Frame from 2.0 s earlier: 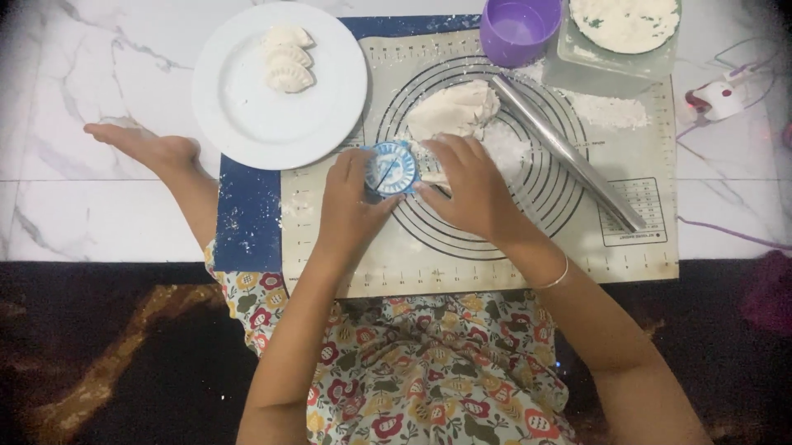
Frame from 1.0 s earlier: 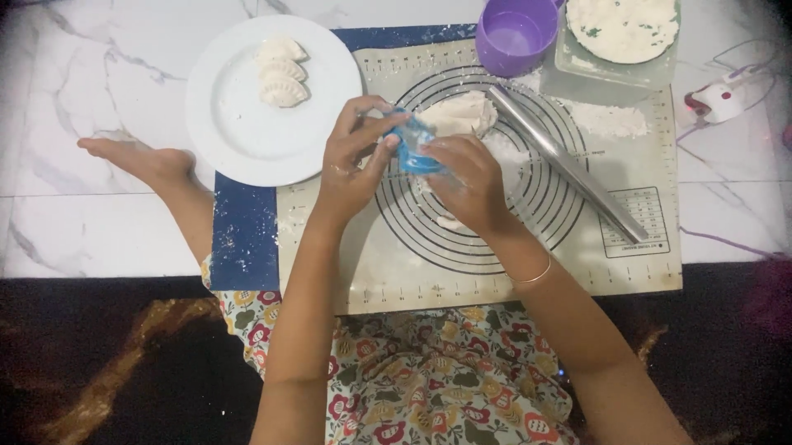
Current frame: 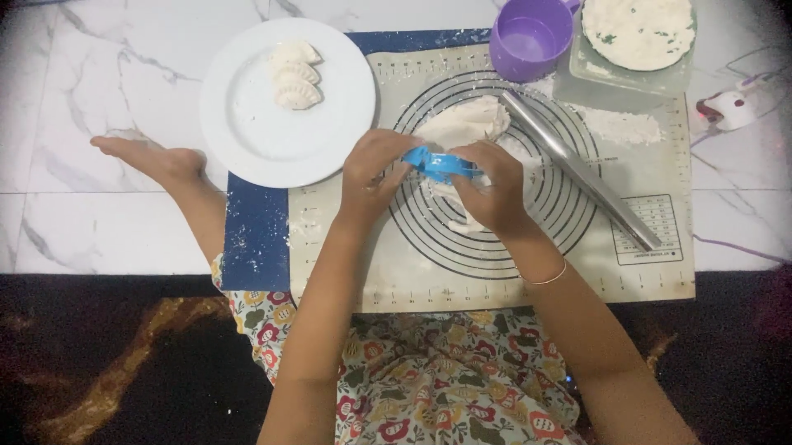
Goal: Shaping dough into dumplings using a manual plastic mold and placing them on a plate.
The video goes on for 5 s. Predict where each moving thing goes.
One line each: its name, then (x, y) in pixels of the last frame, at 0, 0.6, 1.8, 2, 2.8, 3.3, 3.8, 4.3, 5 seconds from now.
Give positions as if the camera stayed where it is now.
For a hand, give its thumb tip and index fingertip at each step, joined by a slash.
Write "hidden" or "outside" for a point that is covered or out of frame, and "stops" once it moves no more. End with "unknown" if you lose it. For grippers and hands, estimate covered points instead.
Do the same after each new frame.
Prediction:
blue plastic dumpling mold: (438, 164) (448, 168) (347, 195) stops
large lump of dough: (465, 125) (465, 125) (465, 125) (465, 125) (460, 115) (458, 124) (455, 123) (451, 121) (454, 108)
left hand: (418, 151)/(423, 138) (421, 152)/(435, 141) (319, 216)/(338, 196) (349, 204)/(358, 183) (405, 118)/(410, 113) (406, 120)/(408, 114) (403, 124)/(406, 113) (383, 118)/(387, 102) (386, 116)/(388, 103)
right hand: (448, 164)/(453, 152) (456, 160)/(465, 151) (424, 214)/(425, 182) (445, 159)/(463, 125) (423, 111)/(442, 114) (426, 99)/(441, 115) (426, 89)/(441, 108) (447, 145)/(414, 118) (454, 121)/(447, 80)

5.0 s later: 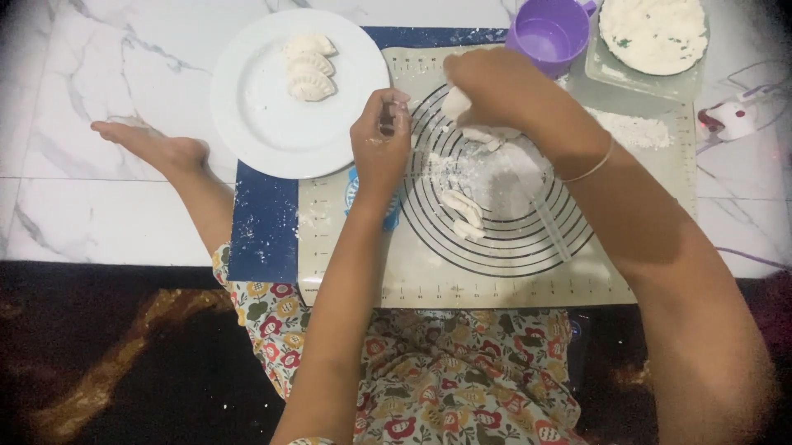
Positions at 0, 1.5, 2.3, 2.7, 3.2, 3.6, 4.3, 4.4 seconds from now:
large lump of dough: (476, 109) (469, 106) (462, 110) (441, 102) stops
smaller piece of dough: hidden hidden hidden (514, 99) (478, 124) (467, 155) (462, 189) (459, 190)
left hand: (402, 115)/(406, 101) (405, 116)/(410, 104) (446, 135)/(440, 96) (434, 122)/(419, 89) (424, 120)/(405, 82) (429, 122)/(405, 85) (424, 117)/(405, 85) (423, 116)/(404, 86)
right hand: (467, 123)/(463, 82) (417, 76)/(439, 85) (480, 40)/(475, 55) (523, 78)/(512, 78) (483, 136)/(474, 115) (459, 171)/(458, 136) (431, 199)/(441, 171) (431, 192)/(443, 171)

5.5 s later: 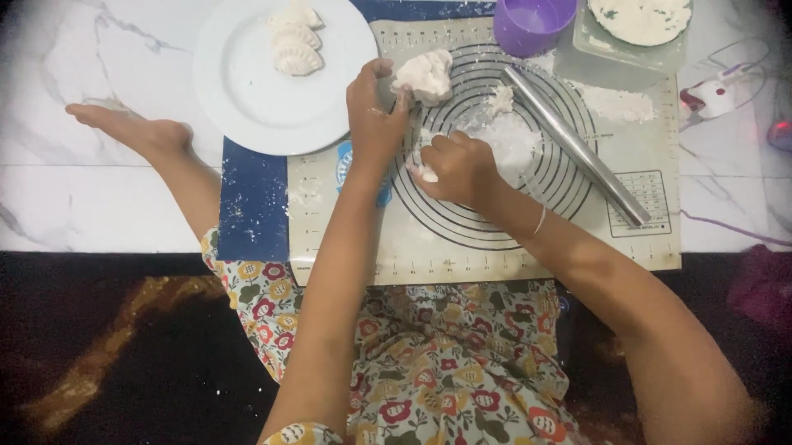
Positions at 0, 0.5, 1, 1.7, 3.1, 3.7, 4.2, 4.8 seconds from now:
smaller piece of dough: (439, 167) (441, 162) (452, 195) (447, 207) (453, 201) stops
right hand: (418, 163)/(430, 159) (417, 183)/(429, 151) (440, 209)/(449, 173) (417, 210)/(442, 193) (507, 125)/(516, 84) (463, 135)/(505, 83) (466, 139)/(501, 84) (465, 121)/(500, 83)

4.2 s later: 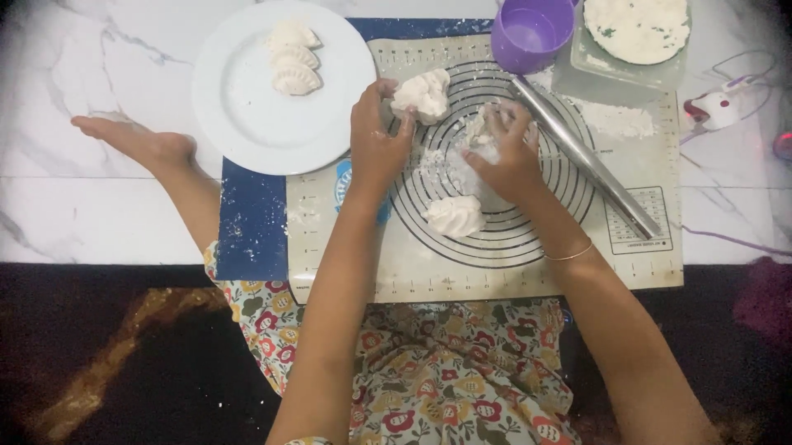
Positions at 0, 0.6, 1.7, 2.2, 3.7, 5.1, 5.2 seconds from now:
steel rolling pin: (585, 157) (585, 157) (551, 187) (593, 157) (566, 177) (557, 176) (557, 176)
right hand: (466, 155)/(500, 101) (465, 137)/(500, 101) (501, 184)/(505, 142) (454, 186)/(482, 143) (461, 152)/(466, 135) (470, 132)/(469, 102) (434, 163)/(471, 99)

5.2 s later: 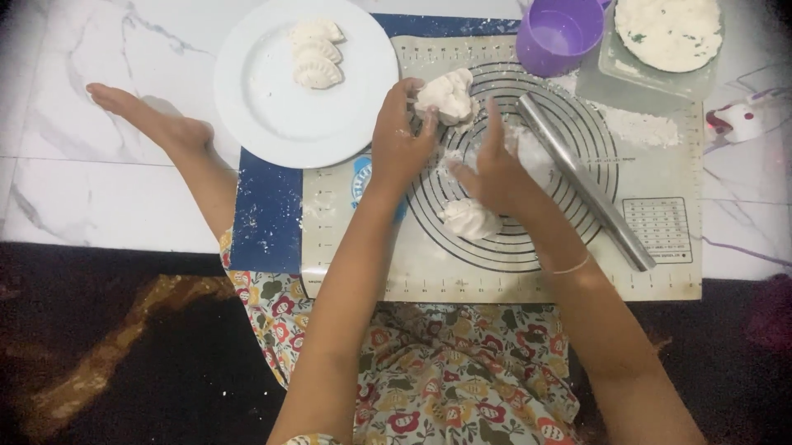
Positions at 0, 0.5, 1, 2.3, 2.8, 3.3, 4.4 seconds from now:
left hand: (431, 112)/(420, 84) (428, 114)/(417, 84) (430, 113)/(417, 81) (406, 91)/(405, 77) stops
right hand: (453, 166)/(493, 103) (461, 156)/(507, 72) (449, 135)/(461, 55) (431, 205)/(451, 201) (435, 201)/(449, 204) (437, 205)/(450, 210) (439, 252)/(445, 188)

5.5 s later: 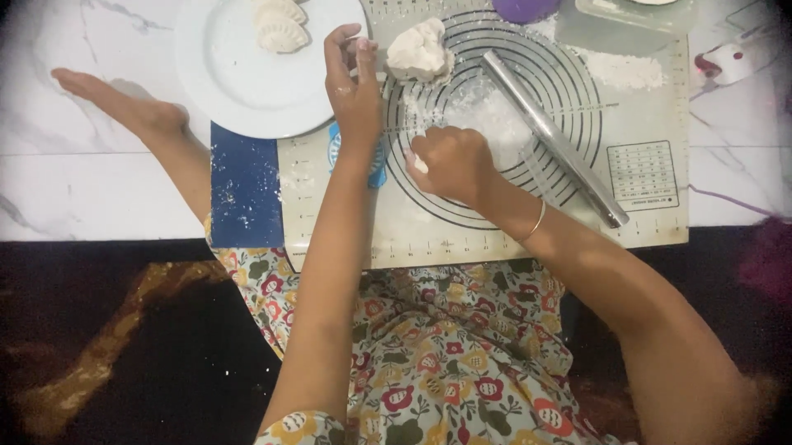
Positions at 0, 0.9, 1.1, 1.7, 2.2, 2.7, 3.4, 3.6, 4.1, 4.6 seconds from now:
smaller piece of dough: (428, 162) (483, 124) (429, 167) (418, 127) (456, 178) (454, 133) (441, 191) (448, 143) (462, 212) (525, 128)
right hand: (415, 149)/(426, 152) (458, 114)/(475, 127) (414, 159)/(422, 162) (407, 120)/(419, 119) (441, 166)/(460, 175) (438, 125)/(454, 124) (429, 174)/(441, 183) (431, 136)/(446, 130) (450, 202)/(465, 204) (502, 121)/(509, 133)

